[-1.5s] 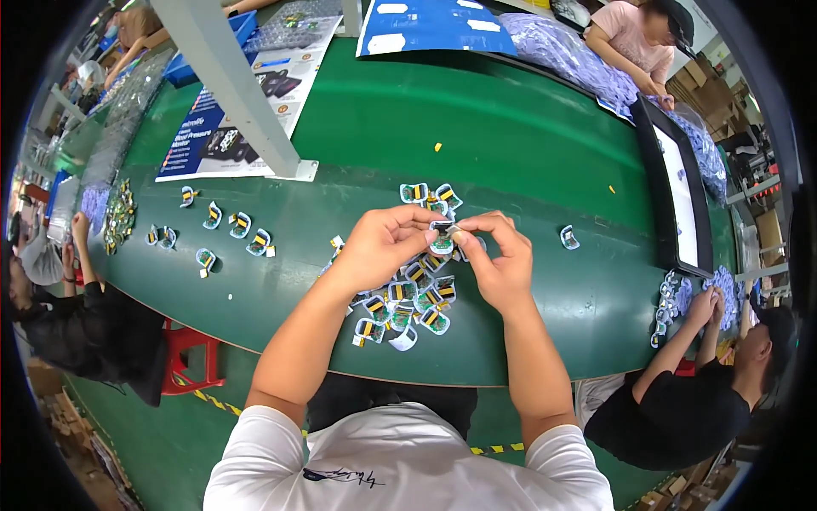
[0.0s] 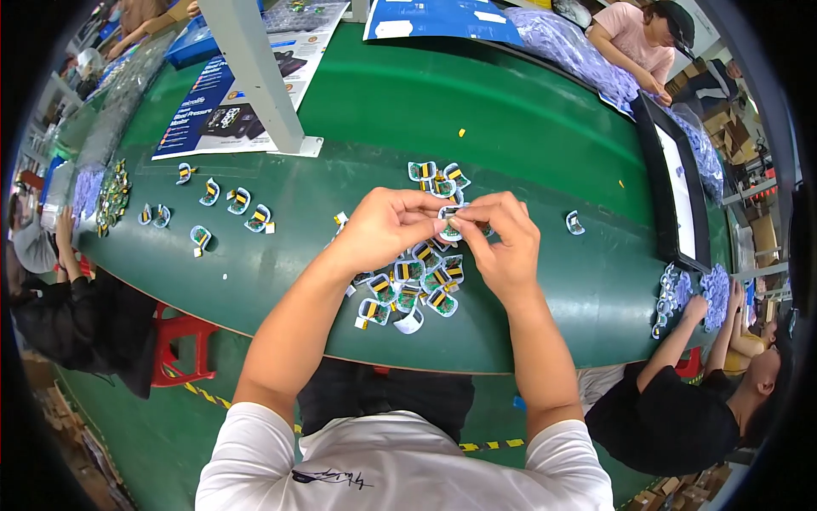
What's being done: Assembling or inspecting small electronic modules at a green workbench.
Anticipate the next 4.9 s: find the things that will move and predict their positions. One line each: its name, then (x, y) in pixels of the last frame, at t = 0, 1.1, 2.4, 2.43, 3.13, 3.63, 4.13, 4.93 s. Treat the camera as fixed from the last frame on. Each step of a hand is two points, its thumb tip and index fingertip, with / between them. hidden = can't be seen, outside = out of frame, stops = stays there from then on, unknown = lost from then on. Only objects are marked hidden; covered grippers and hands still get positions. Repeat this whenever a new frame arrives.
white curved display module: (449, 225) (447, 196) (567, 232) stops
white curved display module: (423, 171) (423, 171) (417, 170) (419, 170) (452, 206) (443, 212) (445, 209) (435, 197)
left hand: (439, 223)/(451, 204) (435, 210)/(449, 187) (412, 169)/(407, 160) (413, 169)/(408, 161) (433, 206)/(448, 193) (430, 206)/(452, 186) (435, 209)/(452, 190) (432, 196)/(440, 204)
right hand: (460, 221)/(464, 218) (447, 227)/(449, 209) (510, 192)/(518, 178) (498, 193)/(507, 178) (439, 236)/(439, 208) (450, 230)/(458, 199) (454, 223)/(459, 198) (444, 222)/(442, 196)

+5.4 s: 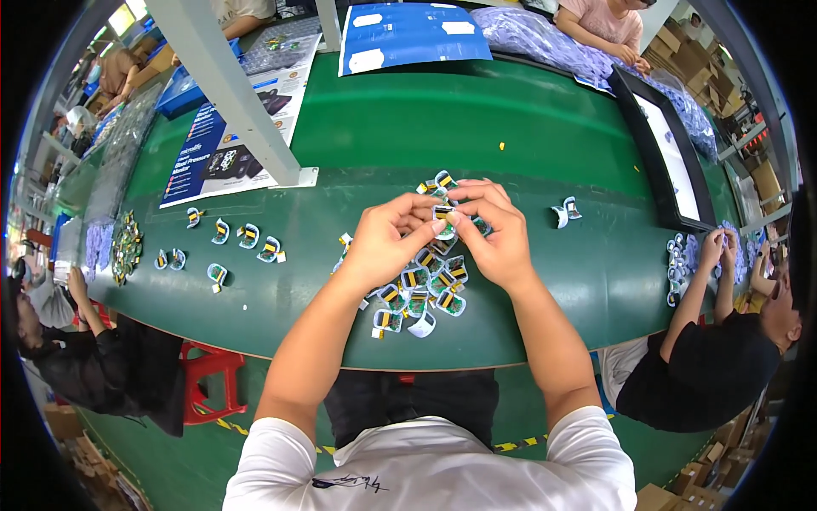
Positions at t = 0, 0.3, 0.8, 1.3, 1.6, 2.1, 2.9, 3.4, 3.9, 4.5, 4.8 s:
white curved display module: (443, 221) (448, 227) (449, 231) (447, 233) (440, 226) (436, 237) (420, 197) (417, 196) (424, 205) (431, 213) (432, 217)
left hand: (437, 218)/(442, 218) (429, 221)/(439, 216) (432, 225)/(442, 221) (432, 230)/(439, 223) (432, 224)/(435, 212) (429, 232)/(436, 221) (409, 196)/(417, 184) (404, 196)/(413, 187) (412, 202)/(418, 189) (421, 210)/(430, 198) (421, 213)/(431, 200)
right hand: (457, 216)/(456, 213) (459, 220)/(459, 217) (457, 223)/(456, 220) (454, 225)/(456, 223) (452, 223)/(454, 220) (444, 238)/(445, 230) (478, 179)/(469, 158) (446, 224)/(440, 211) (441, 231)/(435, 223) (446, 217)/(444, 206) (446, 218)/(444, 212)

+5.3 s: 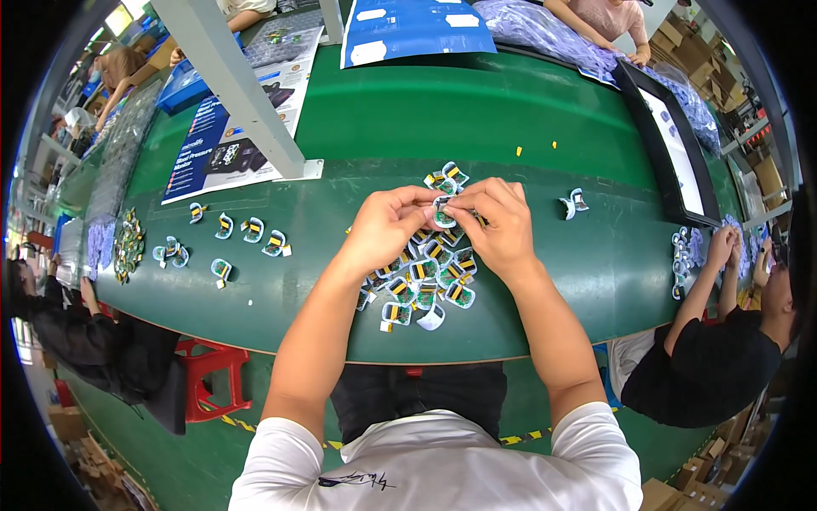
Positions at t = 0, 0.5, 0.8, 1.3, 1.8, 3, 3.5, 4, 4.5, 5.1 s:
white curved display module: (443, 212) (437, 198) (439, 194) (440, 192) (436, 185) (560, 206) stops
white curved display module: (454, 174) (454, 174) (454, 174) hidden hidden hidden (419, 169) (424, 184) (428, 201) (424, 209)
left hand: (434, 212)/(442, 199) (428, 201)/(432, 185) (428, 201)/(435, 182) (429, 202)/(437, 184) (425, 197)/(429, 180) (453, 170)/(440, 159) (420, 165)/(417, 164) (407, 201)/(409, 183) (423, 205)/(421, 199) (411, 212)/(417, 202)
right hand: (454, 210)/(456, 204) (452, 214)/(454, 196) (445, 217)/(448, 194) (446, 212)/(448, 197) (437, 216)/(435, 195) (559, 201)/(569, 191) (502, 184)/(512, 171) (415, 198)/(410, 180) (439, 201)/(434, 185) (415, 233)/(411, 206)

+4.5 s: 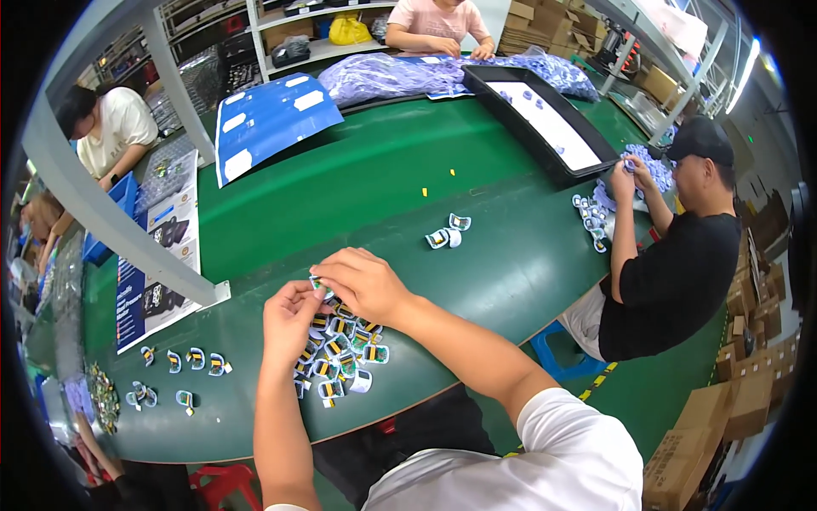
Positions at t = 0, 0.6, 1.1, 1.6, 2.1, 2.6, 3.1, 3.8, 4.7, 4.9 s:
right hand: (327, 283)/(316, 272) (316, 318)/(302, 298) (336, 298)/(317, 275) (337, 299)/(317, 278) (336, 285)/(322, 265) (330, 297)/(312, 278) (330, 298)/(315, 279) (324, 301)/(307, 278) (340, 279)/(337, 274) (337, 281)/(335, 276)

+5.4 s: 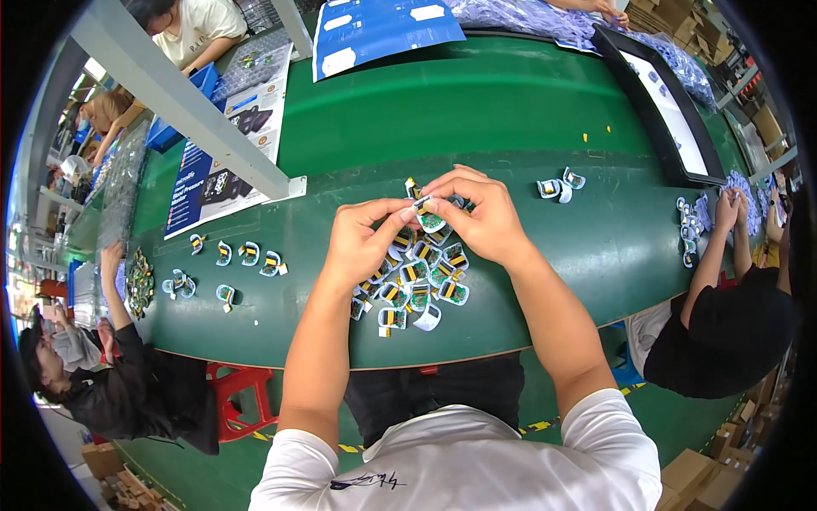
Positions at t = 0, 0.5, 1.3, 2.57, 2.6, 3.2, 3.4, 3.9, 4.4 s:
white curved display module: (429, 215) (426, 214) (421, 223) (397, 193) (398, 193) (416, 202) stops
left hand: (411, 212)/(417, 206) (410, 214)/(414, 206) (413, 217)/(415, 213) (396, 191)/(399, 182) (397, 192)/(400, 183) (408, 202)/(414, 189) stops
right hand: (432, 204)/(430, 198) (430, 204)/(429, 200) (429, 218)/(427, 212) (419, 212)/(412, 205) (420, 211)/(414, 203) (434, 194)/(432, 192) (433, 203)/(431, 200) (438, 195)/(438, 191) (423, 221)/(419, 203)

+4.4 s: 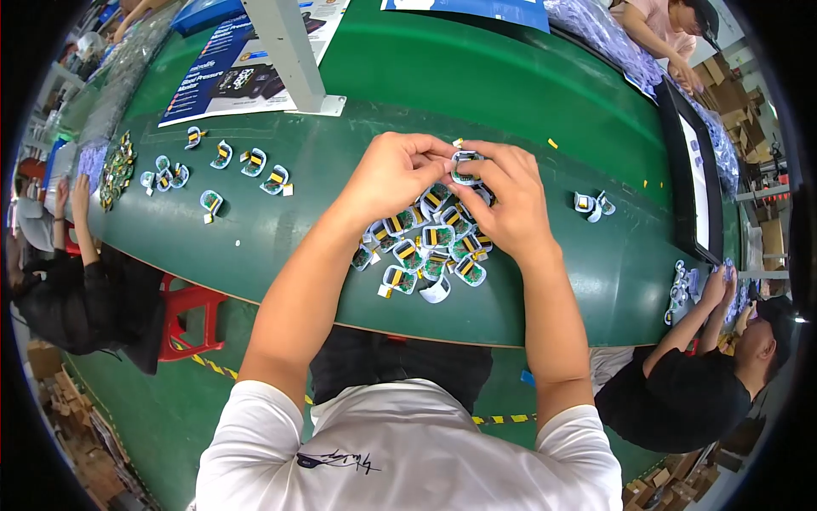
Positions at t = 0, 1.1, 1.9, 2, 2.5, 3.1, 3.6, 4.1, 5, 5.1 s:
white curved display module: (466, 167) (580, 180) stops
white curved display module: hidden (429, 148) (468, 169) (471, 166) (472, 166) (470, 171) (465, 174) (466, 163) (454, 159) (451, 154)
left hand: (448, 164)/(455, 156) (422, 143)/(410, 141) (464, 169)/(460, 151) (465, 166)/(462, 150) (465, 169)/(467, 164) (451, 163)/(466, 149) (447, 166)/(467, 153) (455, 166)/(462, 156) (446, 156)/(453, 157) (445, 154)/(451, 155)
right hand: (460, 188)/(466, 169) (560, 164)/(577, 150) (494, 170)/(492, 154) (491, 174)/(490, 158) (491, 172)/(487, 155) (481, 185)/(481, 150) (473, 187)/(478, 155) (480, 174)/(485, 147) (459, 183)/(457, 153) (459, 183)/(460, 149)

